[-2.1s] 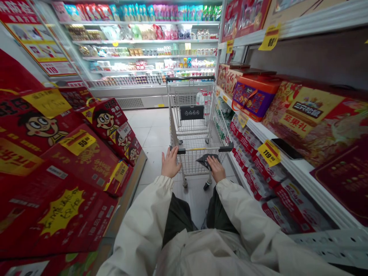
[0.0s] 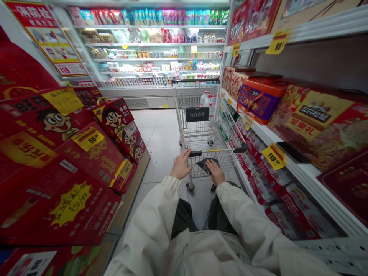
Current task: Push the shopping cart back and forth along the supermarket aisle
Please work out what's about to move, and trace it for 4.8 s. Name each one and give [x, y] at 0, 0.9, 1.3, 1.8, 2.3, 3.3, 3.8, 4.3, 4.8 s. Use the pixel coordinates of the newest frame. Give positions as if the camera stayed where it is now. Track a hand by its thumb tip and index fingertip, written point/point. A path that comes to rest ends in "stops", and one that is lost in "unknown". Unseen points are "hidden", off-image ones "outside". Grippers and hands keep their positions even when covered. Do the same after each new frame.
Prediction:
dark gray cloth: [207, 164] [201, 165] [199, 167] [197, 167] [202, 164] [213, 164] [211, 158] [222, 146] [224, 146]
left hand: [190, 167]/[192, 149] [180, 169]/[191, 151] [181, 169]/[192, 151] [180, 168]/[192, 151] [181, 168]/[193, 150] [181, 168]/[192, 150] [181, 166]/[192, 150] [191, 154]/[191, 146] [191, 152]/[191, 147]
right hand: [214, 171]/[205, 162] [209, 172]/[198, 164] [206, 173]/[195, 165] [202, 172]/[192, 166] [209, 170]/[198, 164] [221, 172]/[211, 163] [215, 165]/[206, 156] [230, 157]/[223, 144] [230, 158]/[225, 143]

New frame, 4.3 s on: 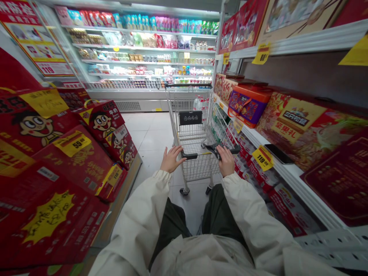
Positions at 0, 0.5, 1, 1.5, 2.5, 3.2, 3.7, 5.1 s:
metal wire shopping cart: [197, 135] [197, 134] [196, 133] [187, 133] [175, 135] [172, 134] [171, 136] [168, 142]
dark gray cloth: [215, 150] [217, 150] [221, 149] [228, 147] [217, 152] [209, 156] [207, 154] [215, 152]
left hand: [185, 158]/[184, 150] [185, 156]/[184, 151] [191, 156]/[190, 152] [201, 160]/[197, 157] [205, 160]/[204, 157] [191, 157]/[192, 145] [179, 150]/[185, 142] [200, 159]/[205, 146]
right hand: [222, 161]/[216, 148] [223, 162]/[217, 147] [228, 158]/[221, 145] [230, 151]/[226, 143] [224, 159]/[218, 146] [214, 164]/[209, 150] [213, 163]/[204, 152] [219, 160]/[213, 148]

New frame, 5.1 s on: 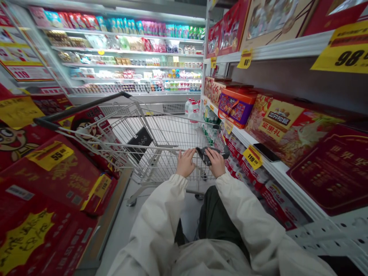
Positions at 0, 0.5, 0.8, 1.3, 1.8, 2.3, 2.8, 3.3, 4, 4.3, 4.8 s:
dark gray cloth: [207, 155] [206, 152] [217, 151] [211, 152] [191, 152] [204, 149] [197, 149] [187, 150] [182, 150] [173, 152] [165, 154]
left hand: [192, 163]/[197, 150] [181, 164]/[184, 151] [180, 167]/[184, 152] [177, 167]/[181, 152] [168, 169]/[169, 152] [156, 171]/[156, 152] [157, 171]/[159, 152] [157, 171]/[155, 152] [145, 171]/[142, 154] [143, 172]/[140, 155] [131, 175]/[129, 157]
right hand: [211, 162]/[204, 150] [211, 161]/[208, 148] [222, 160]/[220, 147] [216, 161]/[212, 146] [196, 161]/[189, 148] [205, 157]/[204, 144] [201, 156]/[198, 144] [192, 158]/[185, 145] [187, 158]/[180, 146] [179, 160]/[172, 147] [172, 163]/[164, 150]

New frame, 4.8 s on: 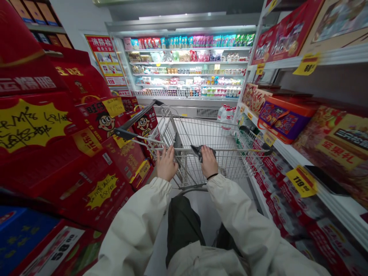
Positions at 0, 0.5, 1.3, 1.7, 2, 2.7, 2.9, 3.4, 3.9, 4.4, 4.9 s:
dark gray cloth: [201, 152] [196, 152] [187, 153] [185, 152] [203, 151] [188, 155] [188, 154] [194, 153] [200, 154] [204, 153] [196, 157]
left hand: [174, 163]/[174, 148] [176, 164]/[174, 148] [169, 166]/[166, 148] [170, 167]/[168, 148] [170, 165]/[168, 148] [175, 159]/[181, 147] [175, 159]/[181, 146] [180, 159]/[182, 146] [192, 159]/[193, 145] [192, 160]/[194, 146] [185, 163]/[191, 148]
right hand: [206, 161]/[201, 148] [200, 161]/[196, 148] [185, 160]/[180, 148] [183, 160]/[176, 148] [208, 160]/[201, 145] [189, 162]/[182, 155] [189, 161]/[181, 154] [196, 161]/[188, 154] [201, 161]/[194, 153] [208, 162]/[200, 152] [199, 163]/[191, 156]

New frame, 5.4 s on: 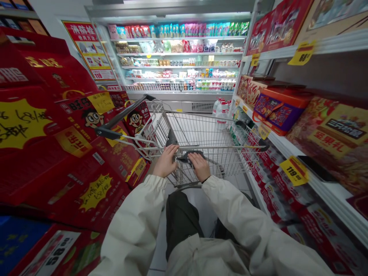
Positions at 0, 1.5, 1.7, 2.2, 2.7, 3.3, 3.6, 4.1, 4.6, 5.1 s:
dark gray cloth: [191, 156] [202, 153] [202, 157] [203, 158] [204, 160] [208, 158] [207, 158] [206, 154] [211, 151] [214, 152]
left hand: [173, 163]/[179, 147] [190, 158]/[191, 146] [189, 160]/[191, 146] [186, 161]/[189, 148] [183, 162]/[186, 148] [179, 162]/[183, 148] [178, 159]/[181, 146] [193, 157]/[196, 143] [203, 156]/[204, 143] [204, 156]/[204, 143]
right hand: [196, 163]/[187, 155] [206, 162]/[197, 154] [207, 164]/[198, 156] [208, 166]/[199, 157] [208, 166]/[199, 159] [213, 167]/[204, 157] [213, 164]/[204, 156] [210, 161]/[201, 155] [214, 159]/[207, 152] [220, 161]/[212, 151]

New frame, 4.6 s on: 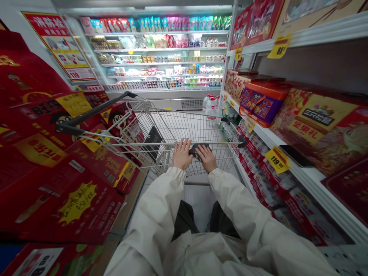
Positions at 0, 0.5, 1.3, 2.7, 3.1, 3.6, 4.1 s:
dark gray cloth: [198, 149] [202, 149] [210, 149] [218, 149] [224, 150] [227, 153] [231, 153]
left hand: [190, 154]/[191, 141] [191, 155]/[191, 141] [190, 155]/[190, 141] [206, 156]/[207, 141] [205, 157]/[206, 142] [203, 157]/[206, 143] [208, 158]/[206, 143]
right hand: [203, 156]/[195, 150] [208, 157]/[200, 149] [216, 158]/[207, 149] [225, 159]/[218, 148] [231, 160]/[224, 148] [234, 162]/[227, 150] [239, 162]/[231, 151]

